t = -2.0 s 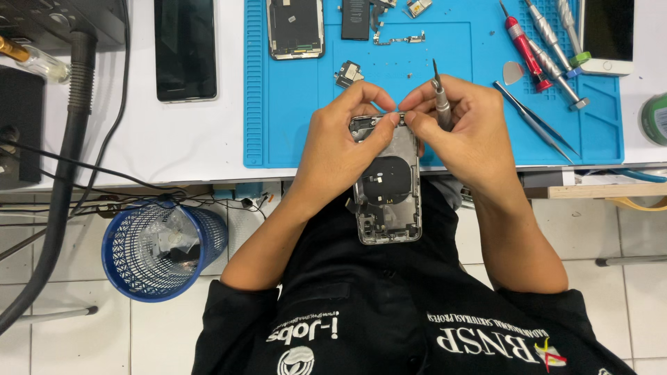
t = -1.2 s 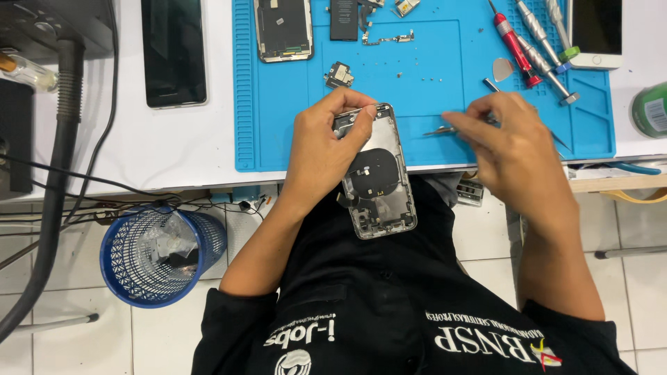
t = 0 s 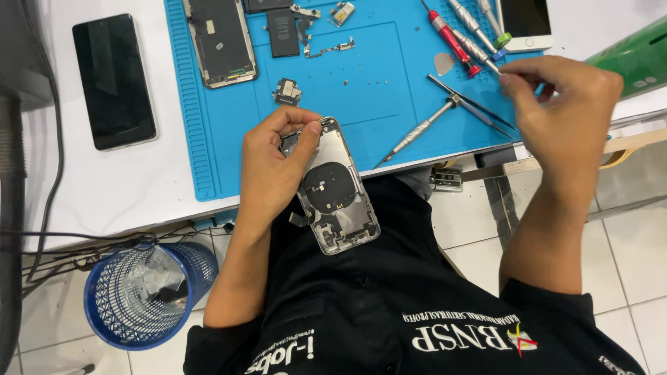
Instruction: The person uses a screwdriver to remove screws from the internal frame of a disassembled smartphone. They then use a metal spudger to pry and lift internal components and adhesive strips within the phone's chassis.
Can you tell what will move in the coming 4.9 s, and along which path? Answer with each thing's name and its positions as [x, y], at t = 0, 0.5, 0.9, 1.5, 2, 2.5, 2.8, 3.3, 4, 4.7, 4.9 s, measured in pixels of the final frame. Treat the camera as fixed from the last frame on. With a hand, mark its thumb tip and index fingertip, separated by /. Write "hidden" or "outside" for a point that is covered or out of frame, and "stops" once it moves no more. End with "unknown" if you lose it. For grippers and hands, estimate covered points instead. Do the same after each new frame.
silver screwdriver with blue cap: [471, 23] [463, 8] [483, 2] [454, 51] [453, 51] [395, 73] [386, 74] [385, 75] [381, 92] stops
left hand: [317, 124]/[321, 125] [317, 120]/[321, 120] [315, 122]/[320, 121] [308, 122]/[315, 117] [303, 119]/[312, 111] [306, 119]/[312, 116] [317, 125]/[318, 116] [314, 123]/[312, 126] [304, 119]/[305, 123] [310, 125]/[307, 119] [302, 121]/[307, 119]
right hand: [508, 75]/[500, 72] [485, 29]/[493, 26] [496, 3]/[506, 6] [459, 32]/[472, 38] [463, 33]/[472, 41] [413, 51]/[418, 53] [396, 56]/[404, 58] [394, 57]/[402, 59] [385, 83]/[400, 83] [396, 77]/[403, 79] [394, 79]/[403, 80]

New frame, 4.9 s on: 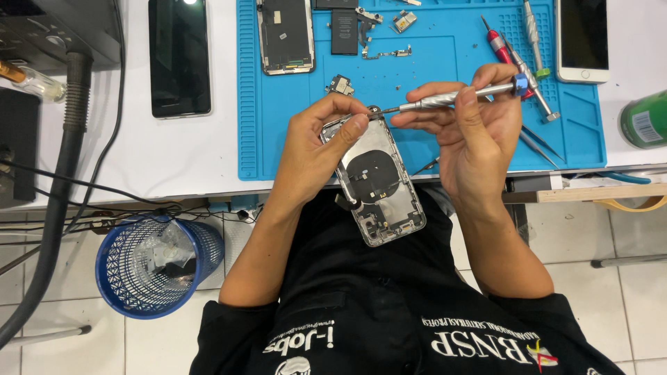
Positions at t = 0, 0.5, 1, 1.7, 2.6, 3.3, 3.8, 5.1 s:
silver screwdriver with blue cap: [453, 98] [481, 92] [455, 99] [440, 112] [412, 111] [415, 117] [415, 119] [508, 90]
right hand: [468, 88]/[474, 90] [500, 83]/[491, 77] [450, 97]/[454, 90] [428, 111]/[434, 106] [395, 134]/[406, 96] [397, 128]/[475, 122] [413, 134]/[403, 97] [486, 82]/[497, 82]

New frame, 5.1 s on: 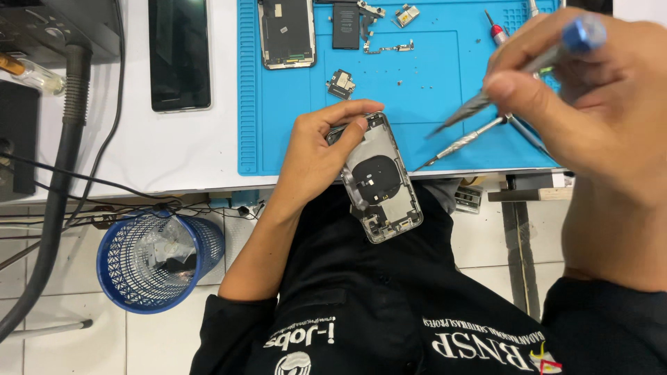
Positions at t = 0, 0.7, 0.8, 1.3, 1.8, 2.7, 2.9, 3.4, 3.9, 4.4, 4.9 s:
open smartphone chassis: [375, 179] [385, 193] [385, 192] [387, 192] [383, 195] [381, 196] [382, 196] [381, 194] [369, 184] [365, 176] [362, 177]
silver screwdriver with blue cap: [511, 83] [419, 126] [420, 126] [419, 128] [416, 136] [416, 141] [416, 141] [421, 132] [490, 112] [460, 102] [434, 123]
left hand: [365, 119]/[382, 108] [380, 143]/[392, 128] [380, 144]/[393, 128] [380, 144]/[394, 128] [377, 154]/[394, 132] [372, 152]/[391, 136] [374, 152]/[391, 135] [376, 147]/[387, 132] [357, 134]/[370, 118] [361, 118]/[372, 107] [358, 121]/[370, 110]
right hand: [488, 76]/[500, 76] [403, 138]/[405, 135] [404, 137]/[405, 137] [402, 133]/[407, 140] [404, 141]/[403, 143] [396, 142]/[398, 146] [397, 141]/[401, 145] [401, 137]/[401, 139] [496, 80]/[464, 110] [447, 100]/[452, 94] [416, 125]/[417, 118]

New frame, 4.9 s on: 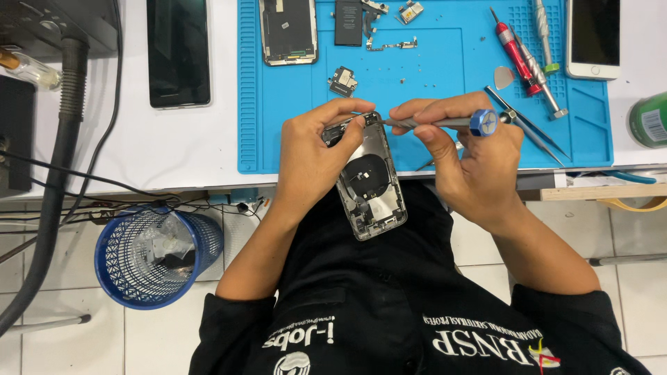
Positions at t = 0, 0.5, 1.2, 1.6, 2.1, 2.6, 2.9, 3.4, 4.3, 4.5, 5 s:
open smartphone chassis: [365, 176] [365, 176] [367, 184] [367, 186] [368, 186] [368, 188] [369, 182] [383, 197] [385, 201] [385, 201] [391, 195]
silver screwdriver with blue cap: [440, 123] [424, 127] [395, 129] [394, 132] [395, 134] [408, 129] [472, 122] [435, 129] [430, 143] [431, 144] [446, 130]
left hand: [361, 119]/[373, 108] [359, 120]/[373, 110] [362, 125]/[374, 117] [363, 127]/[374, 118] [361, 129]/[374, 119] [361, 130]/[373, 120] [361, 125]/[374, 115] [379, 142]/[391, 129] [378, 149]/[393, 133] [379, 149]/[395, 133] [372, 140]/[389, 101]
right hand: [421, 124]/[423, 117] [403, 131]/[402, 123] [399, 128]/[415, 129] [396, 141]/[423, 131] [396, 143]/[435, 139] [398, 140]/[436, 131] [436, 138]/[447, 117] [401, 144]/[403, 136] [398, 140]/[408, 151] [398, 141]/[408, 154] [410, 132]/[414, 141]

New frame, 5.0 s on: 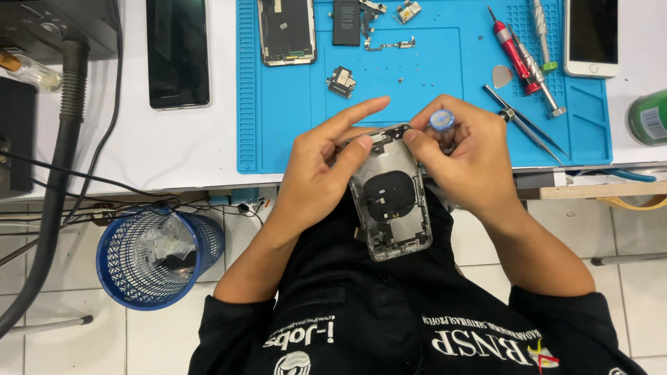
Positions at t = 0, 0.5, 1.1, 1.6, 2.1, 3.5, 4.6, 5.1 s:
open smartphone chassis: [389, 194] [401, 175] [404, 144] [400, 137] [403, 135] [403, 138] [395, 118] [393, 128]
silver screwdriver with blue cap: [444, 129] [492, 121] [507, 110] [504, 118] [508, 118] [503, 106] [475, 141] [466, 147]
left hand: [369, 139]/[386, 100] [338, 137]/[355, 93] [367, 159]/[368, 139] [401, 145]/[358, 143] [366, 134]/[372, 127] [373, 162]/[391, 116] [369, 130]/[374, 125] [374, 126]/[371, 127]
right hand: [408, 131]/[412, 140] [439, 117]/[444, 122] [458, 105]/[458, 103] [458, 104]/[458, 104] [459, 103]/[462, 102] [455, 90]/[454, 82] [404, 139]/[409, 157] [401, 142]/[410, 159]

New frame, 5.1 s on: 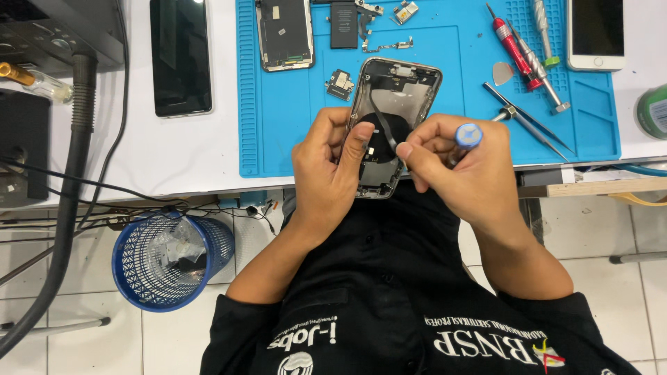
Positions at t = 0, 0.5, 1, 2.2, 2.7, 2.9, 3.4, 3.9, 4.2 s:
open smartphone chassis: [388, 129] [387, 131] [395, 142] [405, 163] [400, 168] [397, 169] [393, 173] [408, 164] [420, 153]
silver screwdriver with blue cap: [462, 146] [439, 144] [455, 107] [473, 129] [471, 137] [468, 145] [462, 153] [481, 129] [500, 123]
left hand: [368, 128]/[366, 129] [365, 130]/[365, 127] [375, 141]/[370, 140] [378, 139]/[362, 120] [379, 131]/[379, 128] [381, 130]/[381, 134] [382, 133]/[370, 148] [379, 140]/[388, 125] [367, 151]/[366, 127]
right hand: [396, 143]/[406, 160] [405, 111]/[419, 117] [380, 118]/[404, 81] [390, 130]/[408, 100] [386, 135]/[409, 107] [382, 138]/[405, 111] [378, 146]/[397, 117] [397, 129]/[416, 101] [414, 117]/[439, 85]

